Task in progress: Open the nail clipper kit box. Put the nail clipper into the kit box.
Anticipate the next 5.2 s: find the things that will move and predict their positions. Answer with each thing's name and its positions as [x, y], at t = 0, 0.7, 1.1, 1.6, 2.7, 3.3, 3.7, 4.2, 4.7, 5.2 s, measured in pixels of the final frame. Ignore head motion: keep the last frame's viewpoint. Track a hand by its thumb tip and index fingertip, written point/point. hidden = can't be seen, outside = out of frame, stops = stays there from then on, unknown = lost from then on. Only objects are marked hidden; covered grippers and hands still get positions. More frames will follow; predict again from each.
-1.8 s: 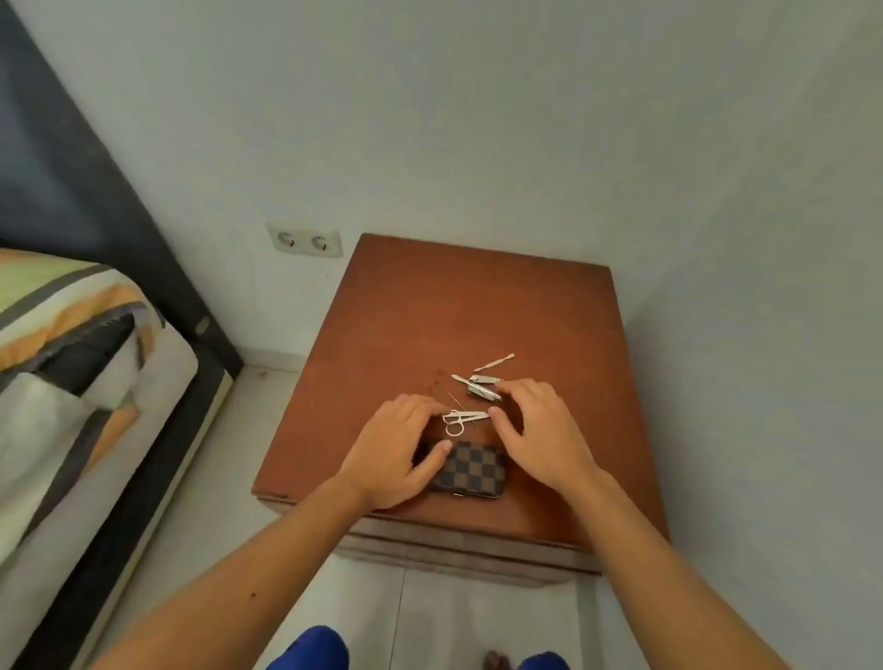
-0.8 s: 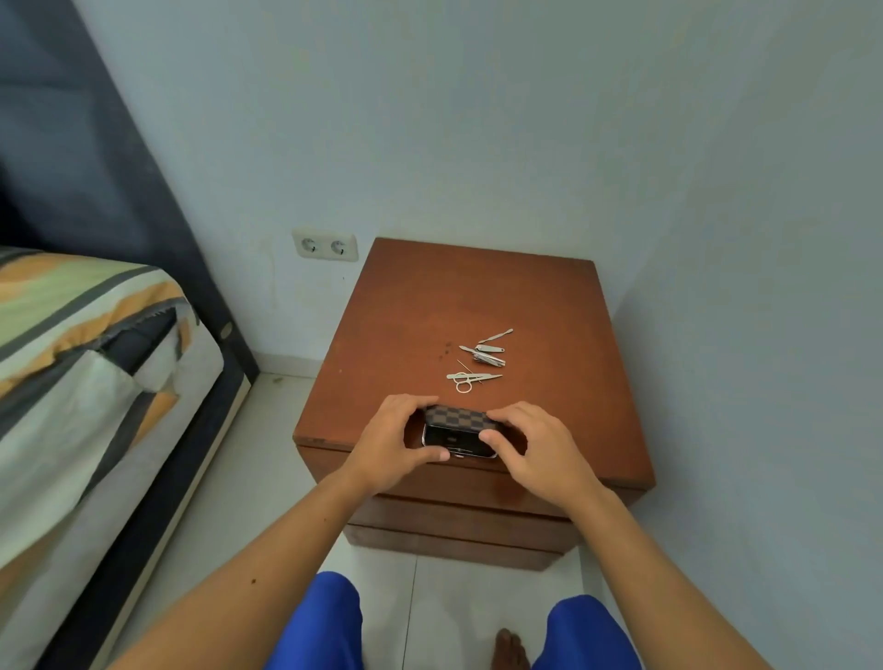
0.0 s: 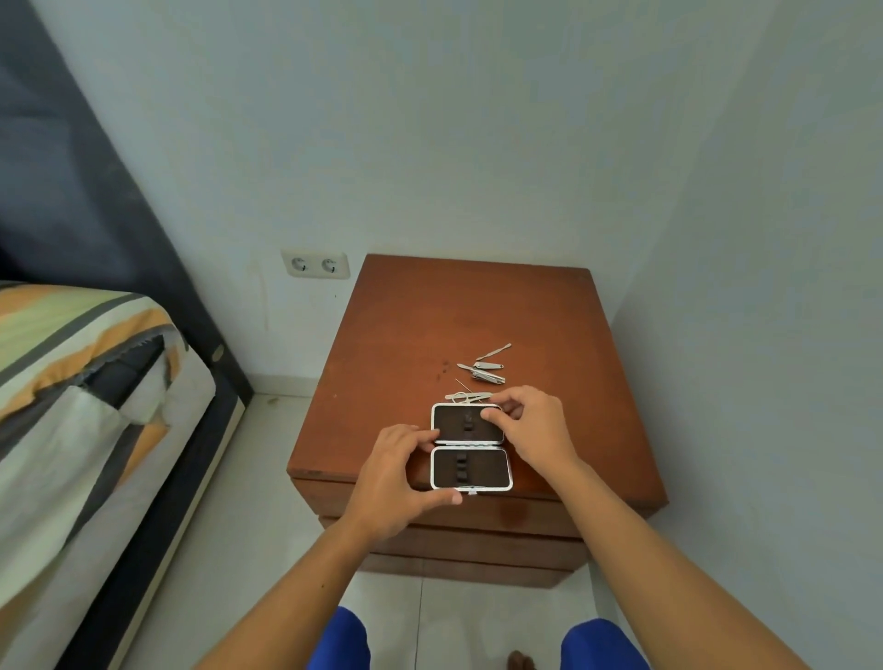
larger silver nail clipper: [488, 377] [488, 377] [488, 377] [488, 377] [490, 379] [481, 407] [484, 443] [484, 462] stops
smaller silver nail clipper: [488, 365] [488, 365] [488, 365] [488, 365] [488, 365] [488, 365] [488, 365] [488, 365] [486, 364] [497, 348]
left hand: [461, 495]/[437, 434] [432, 409]/[432, 406] [429, 448]/[414, 453] [442, 482]/[417, 492] [441, 430]/[439, 421] stops
right hand: [484, 413]/[490, 406] [502, 469]/[510, 472] [519, 448]/[513, 455] [495, 424]/[492, 424] [475, 377]/[475, 369] [478, 394]/[480, 388] [480, 433]/[481, 431] [480, 475]/[481, 449] [482, 362]/[479, 355] [486, 352]/[493, 348]

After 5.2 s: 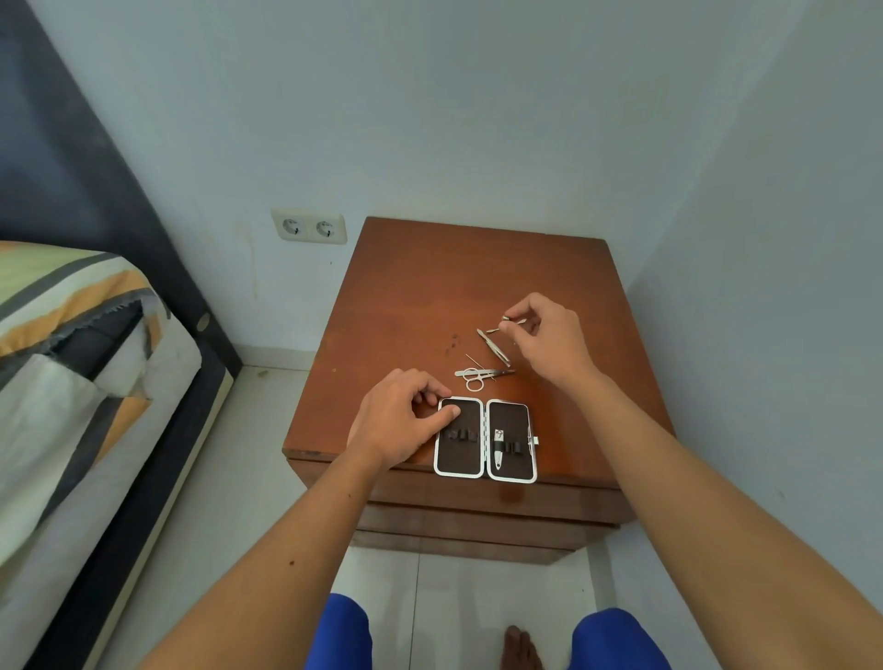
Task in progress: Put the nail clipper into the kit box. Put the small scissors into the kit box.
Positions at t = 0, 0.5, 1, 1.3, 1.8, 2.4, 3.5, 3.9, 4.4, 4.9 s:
smaller silver nail clipper: [512, 322] [521, 406] [518, 425] [520, 443] [518, 452] stops
small silver scissors: [481, 376] [481, 376] [481, 376] [481, 376] [481, 376] [481, 376] [495, 379] [510, 346] [513, 386] [510, 405]
right hand: [501, 326]/[509, 322] [500, 404]/[513, 387] [501, 418]/[518, 402] [500, 440]/[515, 421] [518, 464]/[520, 434] [512, 392]/[513, 380] [496, 375]/[494, 379] [511, 358]/[518, 334] [508, 393]/[510, 365] [508, 411]/[509, 385]

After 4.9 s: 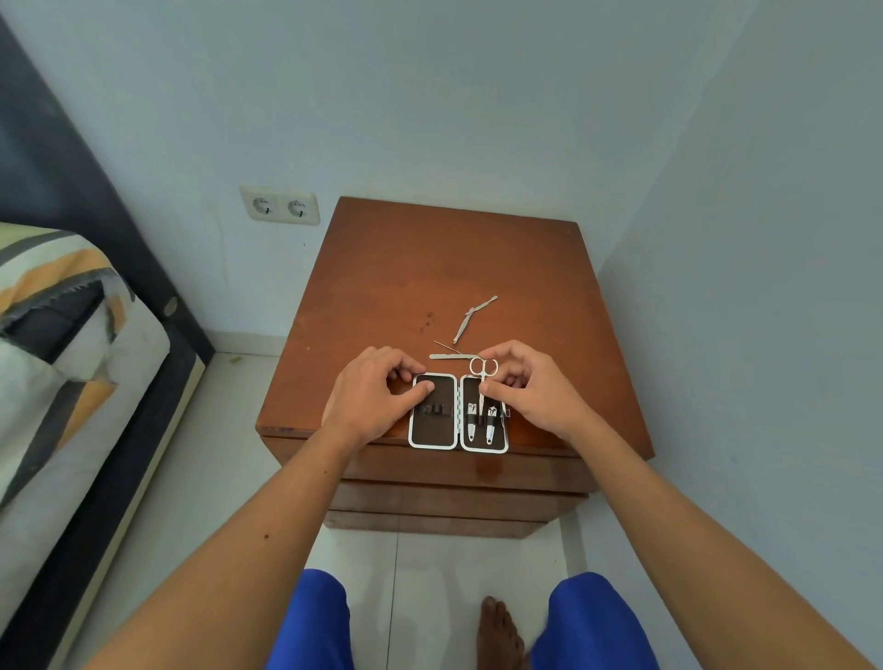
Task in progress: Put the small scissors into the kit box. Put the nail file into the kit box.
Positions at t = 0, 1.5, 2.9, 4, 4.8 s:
small silver scissors: [483, 380] [477, 405] stops
pointed metal nail file: [462, 326] [462, 326] [466, 348] [438, 398] [437, 414]
right hand: [481, 385]/[482, 361] [478, 332]/[474, 334] [462, 354]/[466, 320] [430, 405]/[435, 365] [433, 432]/[440, 383]

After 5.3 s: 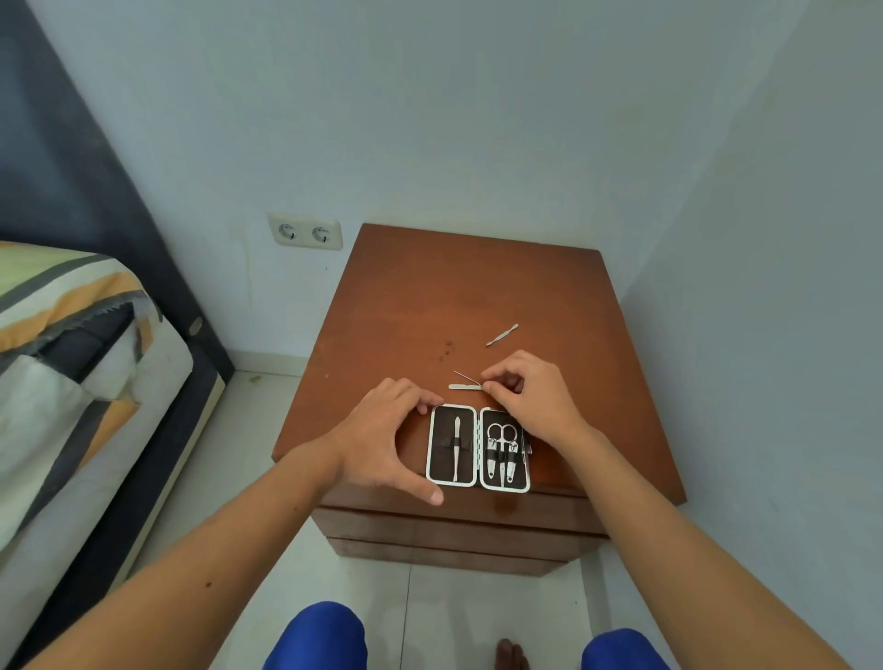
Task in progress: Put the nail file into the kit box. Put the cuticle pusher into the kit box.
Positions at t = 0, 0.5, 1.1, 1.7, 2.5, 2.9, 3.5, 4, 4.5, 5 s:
flat metal cuticle pusher: [468, 387] [476, 366] [468, 374] [447, 405] [425, 411] [441, 403] [472, 402] [471, 412] [470, 423] [471, 437]
right hand: [486, 388]/[480, 382] [489, 379]/[491, 380] [465, 385]/[466, 350] [452, 402]/[455, 386] [441, 416]/[436, 407] [459, 400]/[457, 403] [490, 379]/[475, 384] [472, 388]/[460, 396] [467, 439]/[468, 401] [467, 456]/[463, 410]

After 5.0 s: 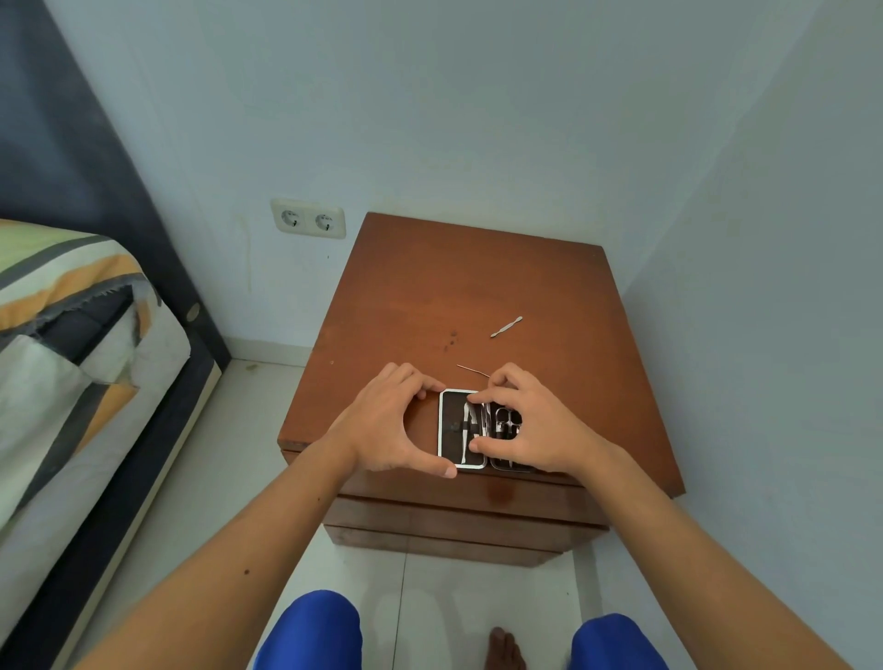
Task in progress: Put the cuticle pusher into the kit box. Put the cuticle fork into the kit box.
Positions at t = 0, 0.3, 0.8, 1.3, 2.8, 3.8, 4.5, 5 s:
slim metal cuticle fork: [506, 327] [506, 327] [506, 327] [503, 326] [486, 333] [451, 394] [448, 419] [447, 430]
right hand: [472, 445]/[468, 400] [471, 453]/[472, 409] [509, 330]/[525, 320] [490, 339]/[513, 316] [484, 339]/[494, 309] [451, 402]/[453, 373] [444, 436]/[448, 390] [457, 405]/[460, 376]

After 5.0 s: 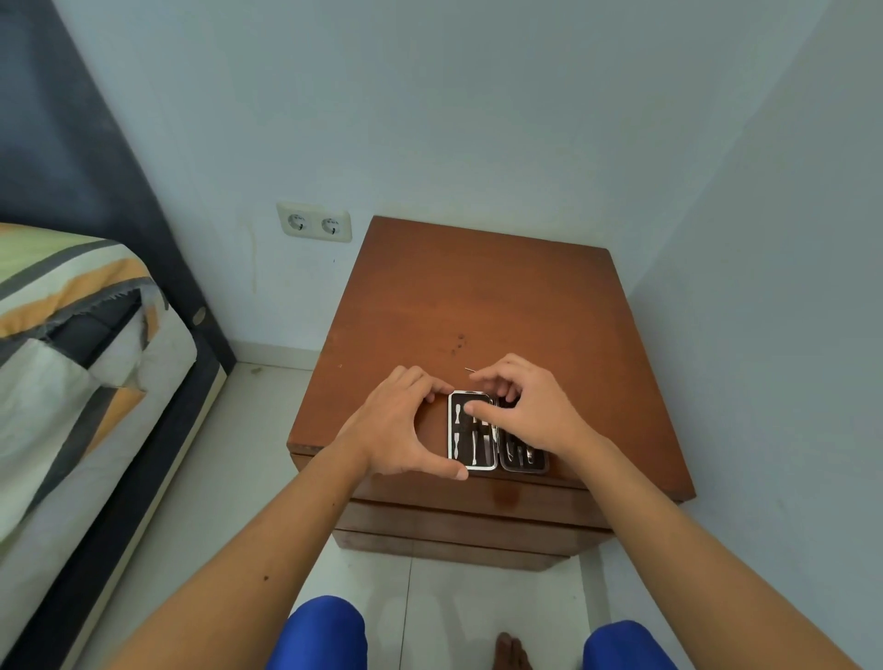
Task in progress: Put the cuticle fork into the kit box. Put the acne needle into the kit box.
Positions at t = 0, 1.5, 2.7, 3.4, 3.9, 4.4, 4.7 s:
thin acne needle: [470, 370] [500, 349] [470, 396] [466, 416] [467, 424] [467, 428] [468, 435]
right hand: [466, 409]/[469, 379] [508, 363]/[493, 348] [467, 398]/[469, 378] [462, 441]/[460, 385] [463, 447]/[462, 384] [461, 448]/[460, 404] [462, 456]/[464, 411]

